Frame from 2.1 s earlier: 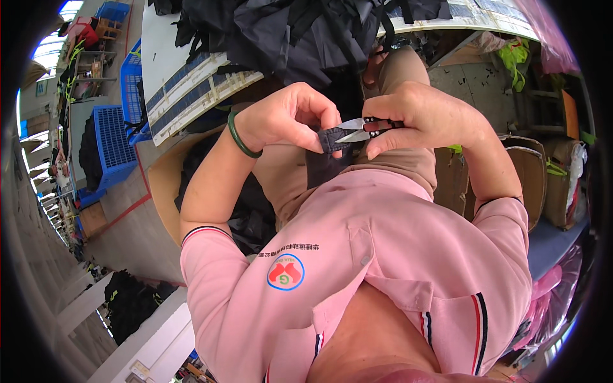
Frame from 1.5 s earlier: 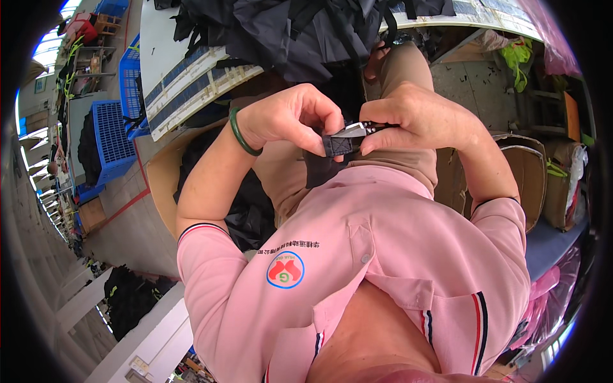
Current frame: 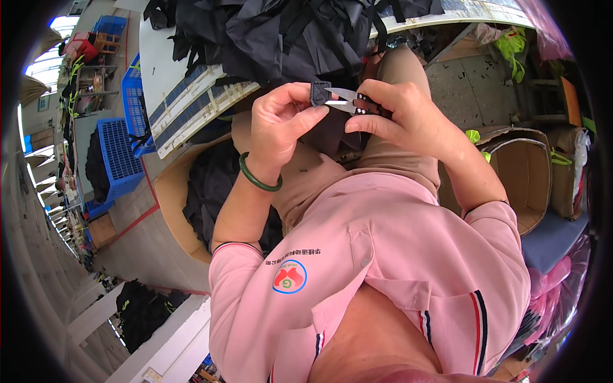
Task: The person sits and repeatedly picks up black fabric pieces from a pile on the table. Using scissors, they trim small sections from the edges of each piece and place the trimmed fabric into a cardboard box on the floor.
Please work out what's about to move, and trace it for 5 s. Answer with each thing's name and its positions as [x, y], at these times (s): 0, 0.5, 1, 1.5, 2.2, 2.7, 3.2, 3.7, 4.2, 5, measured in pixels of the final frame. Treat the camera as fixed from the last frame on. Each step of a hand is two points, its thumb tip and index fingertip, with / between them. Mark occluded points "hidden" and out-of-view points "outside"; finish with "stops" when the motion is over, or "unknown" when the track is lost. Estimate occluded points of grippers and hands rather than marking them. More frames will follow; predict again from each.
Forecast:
black-handled thread snips: [358, 103] [356, 104] [349, 105] [358, 106] [331, 90] [340, 138] [361, 161] [333, 153] [390, 52] [399, 84]
black fabric piece with stitched tab: hidden hidden hidden hidden [284, 67] [281, 81] [287, 99] [282, 153] [353, 92] [280, 73]
left hand: [322, 111]/[323, 98] [323, 111]/[323, 96] [327, 112]/[327, 101] [303, 122]/[303, 115] [287, 98]/[281, 83] [252, 72]/[251, 57] [251, 80]/[254, 75] [241, 93]/[268, 83] [321, 119]/[317, 78] [198, 94]/[214, 66]
right hand: [350, 130]/[372, 113] [348, 131]/[372, 113] [344, 131]/[367, 110] [353, 124]/[373, 107] [322, 97]/[335, 89] [326, 159]/[333, 150] [360, 180]/[359, 168] [314, 138]/[280, 106] [354, 48]/[353, 46] [378, 76]/[374, 87]

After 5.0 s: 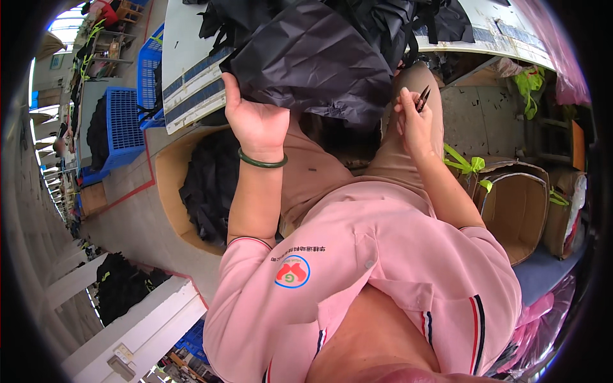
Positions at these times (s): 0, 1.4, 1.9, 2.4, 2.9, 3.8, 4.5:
black-handled thread snips: [421, 101] hidden [469, 68] [409, 84] [412, 72] [417, 73] [417, 95]
black fabric piece with stitched tab: [314, 69] [346, 99] [360, 70] [344, 92] [354, 98] [330, 83] [349, 123]
left hand: [227, 74]/[249, 49] [258, 110]/[303, 76] [307, 132]/[328, 127] [365, 168]/[328, 81] [308, 101]/[310, 95] [267, 87]/[277, 63] [361, 118]/[350, 102]
right hand: [404, 90]/[397, 100] [363, 90]/[359, 73] [447, 55]/[447, 56] [369, 95]/[370, 92] [368, 86]/[377, 86] [375, 81]/[380, 86] [370, 100]/[376, 92]

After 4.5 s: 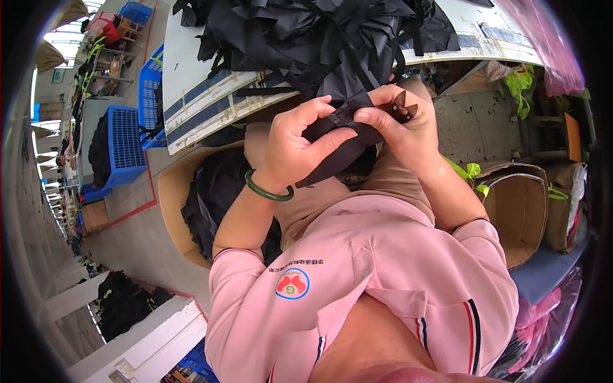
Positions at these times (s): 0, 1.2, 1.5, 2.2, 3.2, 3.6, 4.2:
black-handled thread snips: [400, 108] [387, 97] [371, 102] [364, 107] [349, 130] [354, 129] [367, 130]
black fabric piece with stitched tab: [338, 139] [344, 135] [346, 134] [352, 149] [339, 111] [343, 114] [341, 131]
left hand: [350, 134]/[340, 120] [339, 119]/[335, 96] [347, 136]/[339, 123] [340, 146]/[341, 131] [333, 127]/[325, 121] [336, 130]/[330, 126] [340, 139]/[338, 128]
right hand: [357, 117]/[363, 109] [355, 108]/[359, 105] [346, 115]/[348, 112] [349, 126]/[345, 128] [334, 150]/[356, 148] [340, 147]/[357, 144] [353, 143]/[367, 150]

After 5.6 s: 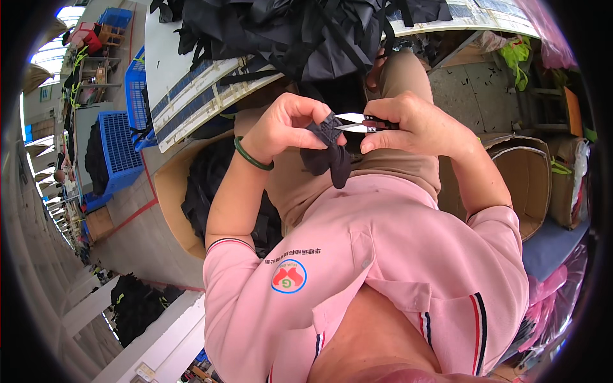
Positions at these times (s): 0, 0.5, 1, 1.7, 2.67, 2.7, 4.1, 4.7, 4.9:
black-handled thread snips: [368, 124] [356, 141] [353, 144] [349, 110] [358, 112] [359, 111] [392, 116] [326, 0] [305, 43]
black fabric piece with stitched tab: [328, 150] [322, 167] [323, 173] [334, 124] [334, 126] [332, 126] hidden hidden hidden
black fabric piece with stitched tab: hidden hidden hidden hidden hidden hidden outside [212, 7] [250, 84]
left hand: [322, 145]/[330, 136] [314, 159]/[329, 156] [322, 166]/[334, 164] [330, 114]/[333, 100] [328, 117]/[332, 104] [320, 118]/[324, 106] outside [238, 43]/[236, 27] [315, 112]/[311, 98]
right hand: [364, 151]/[378, 130] [359, 164]/[380, 141] [359, 164]/[376, 142] [341, 132]/[364, 112] [352, 131]/[371, 115] [354, 131]/[372, 115] [386, 121]/[391, 116] [304, 4]/[302, 11] [285, 64]/[290, 67]

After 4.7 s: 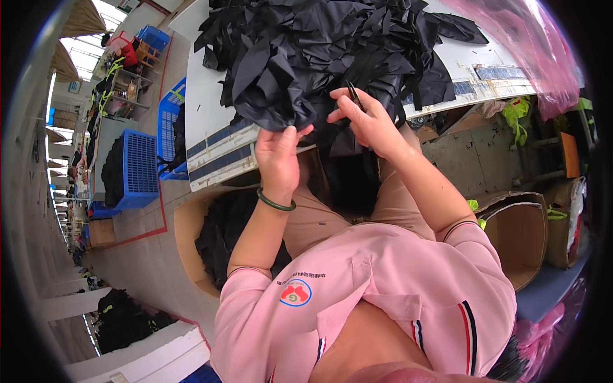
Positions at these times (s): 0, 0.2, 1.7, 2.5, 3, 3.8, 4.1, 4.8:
black-handled thread snips: [356, 99] [337, 131] [380, 130] [381, 144] [391, 125] [370, 128] [371, 124] [361, 137]
black fabric piece with stitched tab: [271, 91] [290, 158] [372, 195] [338, 184] [318, 136] [300, 152] [300, 153] [314, 159]
left hand: [289, 127]/[288, 113] [338, 188]/[337, 176] [359, 197]/[356, 156] [308, 153]/[313, 142] [302, 171]/[305, 154] [295, 155]/[289, 143] [289, 154]/[287, 147] [295, 152]/[294, 141]
right hand: [341, 103]/[337, 103] [320, 147]/[323, 149] [358, 129]/[356, 128] [364, 143]/[360, 148] [361, 133]/[360, 131] [342, 139]/[347, 128] [341, 132]/[345, 117] [341, 149]/[359, 153]

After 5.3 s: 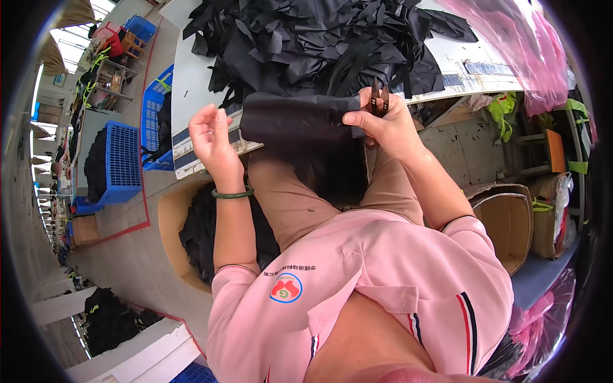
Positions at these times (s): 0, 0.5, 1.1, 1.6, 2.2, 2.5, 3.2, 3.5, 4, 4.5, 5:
black-handled thread snips: [379, 101] [377, 111] [383, 114] [366, 127] [353, 150] [373, 123] [358, 122] [352, 122] [354, 121] [360, 115] [349, 131]
black fabric piece with stitched tab: [302, 124] [332, 146] [309, 156] [322, 152] [330, 188] [331, 166] [334, 146] [332, 143] [351, 164] [343, 165] [315, 118]
left hand: [229, 115]/[223, 107] [338, 146]/[329, 129] [311, 130]/[305, 119] [320, 157]/[317, 145] [361, 166]/[376, 153] [332, 138]/[333, 118] [331, 146]/[329, 138] [329, 142]/[325, 136] [336, 161]/[337, 155] [339, 151]/[336, 146] [317, 127]/[312, 122]
right hand: [343, 119]/[365, 120] [341, 130]/[350, 125] [357, 130]/[355, 114] [347, 141]/[348, 130] [328, 174]/[333, 165] [346, 140]/[355, 131] [337, 134]/[339, 130] [337, 127]/[336, 123] [346, 142]/[334, 138] [337, 132]/[339, 107] [340, 141]/[348, 145]

